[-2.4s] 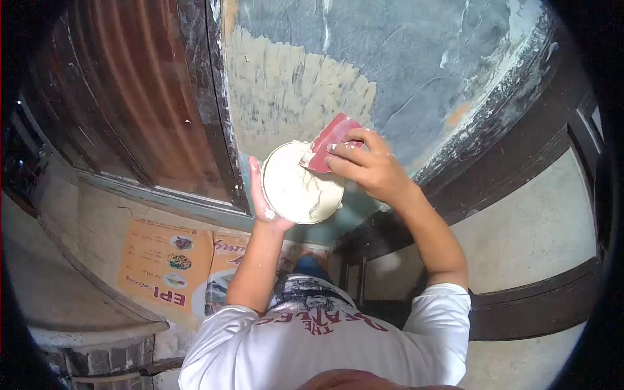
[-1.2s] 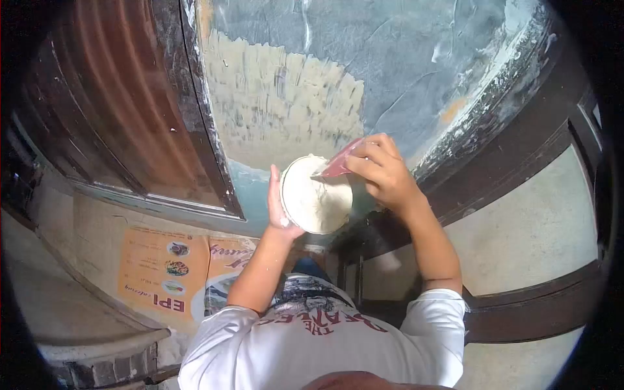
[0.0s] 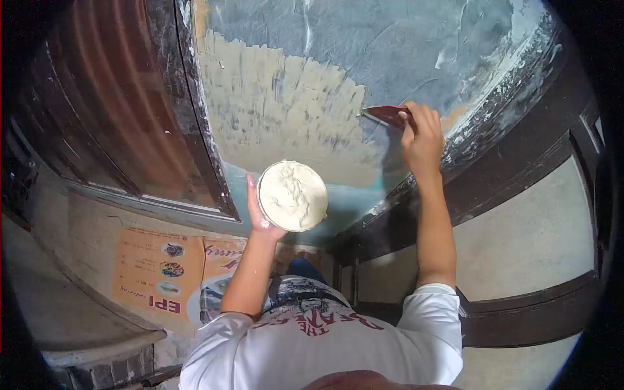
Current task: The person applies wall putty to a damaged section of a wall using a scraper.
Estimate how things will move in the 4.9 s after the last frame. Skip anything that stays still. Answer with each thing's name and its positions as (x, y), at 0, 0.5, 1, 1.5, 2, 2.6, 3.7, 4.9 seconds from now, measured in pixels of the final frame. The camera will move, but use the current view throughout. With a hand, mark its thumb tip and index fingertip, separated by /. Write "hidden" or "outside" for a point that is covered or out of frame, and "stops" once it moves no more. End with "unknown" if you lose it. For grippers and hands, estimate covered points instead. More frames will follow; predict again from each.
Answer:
round tub of white putty: (292, 196) (289, 197) (284, 205) (281, 211) (286, 212) (285, 214) (281, 211) hidden
red plastic scraper: (388, 116) (388, 136) (389, 139) (401, 142) (391, 148) (406, 137) (387, 152) (391, 141)
left hand: (245, 176)/(288, 163) (244, 176)/(288, 165) (237, 185)/(281, 173) (234, 191)/(278, 178) stops
right hand: (405, 116)/(405, 104) (403, 131)/(402, 120) (405, 137)/(403, 126) (415, 135)/(416, 126) (403, 143)/(402, 135) (420, 132)/(421, 124) (398, 150)/(396, 142) (407, 136)/(408, 128)

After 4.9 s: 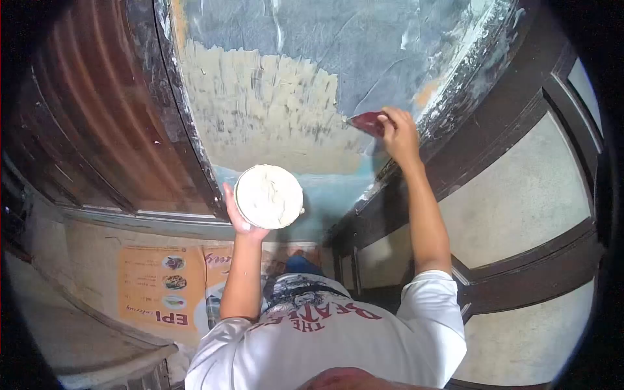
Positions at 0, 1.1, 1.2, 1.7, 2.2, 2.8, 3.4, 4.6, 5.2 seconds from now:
round tub of white putty: hidden (264, 193) (263, 195) (259, 198) (262, 194) (266, 195) (264, 198) (287, 185) (300, 190)
red plastic scraper: (369, 123) (369, 114) (365, 124) (362, 125) (363, 106) (354, 104) (363, 87) (327, 158) (335, 174)
right hand: (383, 116)/(383, 109) (380, 111)/(379, 103) (380, 115)/(379, 108) (374, 122)/(372, 113) (376, 104)/(375, 96) (365, 99)/(363, 92) (374, 80)/(372, 72) (343, 148)/(327, 143) (335, 160)/(326, 148)

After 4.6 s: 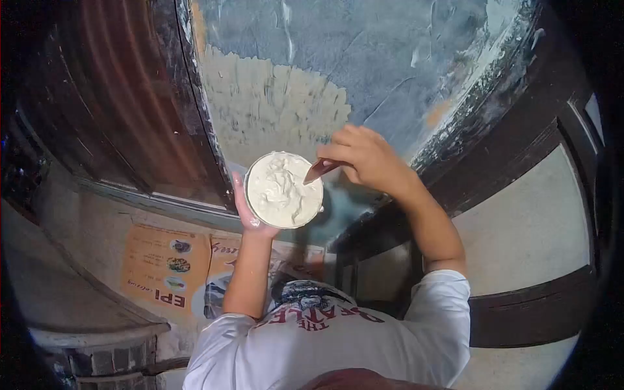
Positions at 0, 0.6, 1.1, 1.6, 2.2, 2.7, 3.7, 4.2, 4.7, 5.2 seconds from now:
round tub of white putty: (284, 190) (296, 196) (309, 203) (311, 200) (275, 211) (276, 211) (273, 209) (276, 213) (277, 216) (280, 211)
red plastic scraper: (322, 170) (326, 186) (342, 188) (366, 154) (380, 116) (369, 119) (370, 111) (379, 114) (377, 116) (382, 107)
left hand: (231, 172)/(279, 157) (244, 178)/(291, 160) (258, 183)/(304, 166) (257, 182)/(306, 166) (226, 198)/(268, 180) (227, 201)/(266, 180) (224, 201)/(263, 180) (230, 202)/(269, 183) (228, 207)/(266, 186) (231, 202)/(270, 181)
right hand: (339, 162)/(323, 156) (328, 172)/(321, 161) (343, 172)/(336, 158) (378, 134)/(376, 124) (394, 104)/(395, 97) (376, 109)/(375, 102) (379, 103)/(380, 97) (391, 105)/(391, 98) (390, 105)/(390, 97) (397, 96)/(397, 89)

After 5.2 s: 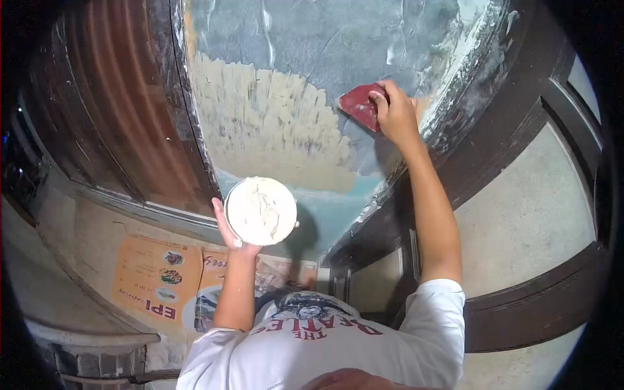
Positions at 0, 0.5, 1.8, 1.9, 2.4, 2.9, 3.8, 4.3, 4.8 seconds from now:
round tub of white putty: (260, 212) (294, 187) (278, 169) (275, 167) (280, 164) (286, 180) (284, 191) stops
red plastic scraper: (361, 105) (333, 146) (304, 133) (296, 137) (309, 128) (354, 93) (350, 98) (348, 96) (355, 88)
left hand: (212, 200)/(251, 181) (240, 162)/(292, 150) (224, 141)/(277, 130) (222, 137)/(277, 126) (228, 136)/(280, 128) (233, 158)/(283, 146) (234, 171)/(281, 157) stops
right hand: (374, 93)/(375, 88) (338, 137)/(339, 127) (314, 119)/(309, 105) (306, 118)/(300, 103) (313, 106)/(314, 94) (363, 79)/(362, 72) (357, 85)/(356, 77) (355, 85)/(356, 79) (368, 74)/(368, 67)

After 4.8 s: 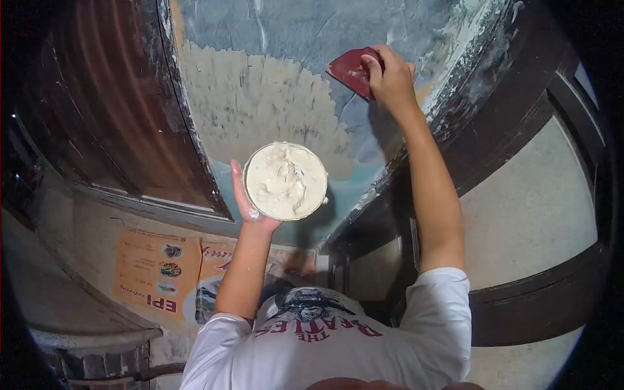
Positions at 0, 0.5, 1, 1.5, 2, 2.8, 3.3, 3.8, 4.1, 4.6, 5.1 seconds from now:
round tub of white putty: (285, 181) (279, 168) (273, 150) (276, 163) (279, 170) (261, 172) (256, 175) (259, 176) (257, 173) (258, 178) (259, 178)
red plastic scraper: (353, 72) (321, 116) (305, 120) (284, 126) (315, 107) (353, 76) (352, 87) (339, 92) (292, 132) (270, 144) (270, 148)
left hand: (230, 163)/(278, 146) (224, 146)/(275, 130) (216, 125)/(271, 112) (225, 131)/(279, 123) (233, 137)/(284, 130) (218, 149)/(261, 140) (215, 151)/(256, 142) stops
right hand: (367, 57)/(367, 51) (345, 112)/(329, 101) (332, 114)/(314, 110) (290, 136)/(293, 119) (331, 115)/(322, 100) (364, 63)/(368, 55) (364, 74)/(367, 66) (358, 81)/(356, 70) (319, 130)/(301, 118) (275, 161)/(270, 144) (292, 152)/(272, 141)

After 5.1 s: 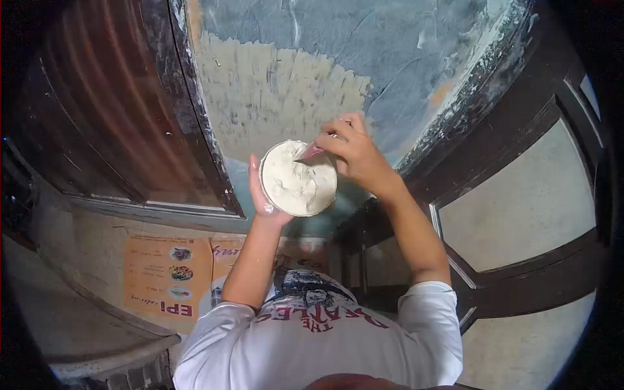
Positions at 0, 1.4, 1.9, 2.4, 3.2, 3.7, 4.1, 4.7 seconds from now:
round tub of white putty: (298, 178) (307, 182) (294, 175) (290, 174) (291, 172) (319, 151) (328, 159) (337, 160)
red plastic scraper: (314, 148) (341, 136) (389, 100) (385, 96) (387, 93) (359, 119) (360, 129) (371, 131)
left hand: (250, 156)/(295, 143) (261, 160)/(303, 147) (246, 159)/(287, 143) (241, 158)/(285, 143) (242, 155)/(284, 139) (266, 130)/(317, 115) (273, 135)/(325, 122) (287, 137)/(335, 125)
right hand: (335, 151)/(318, 141) (366, 139)/(356, 128) (403, 95)/(403, 85) (400, 92)/(399, 81) (398, 88)/(398, 79) (391, 125)/(373, 114) (377, 136)/(361, 135) (390, 133)/(375, 127)

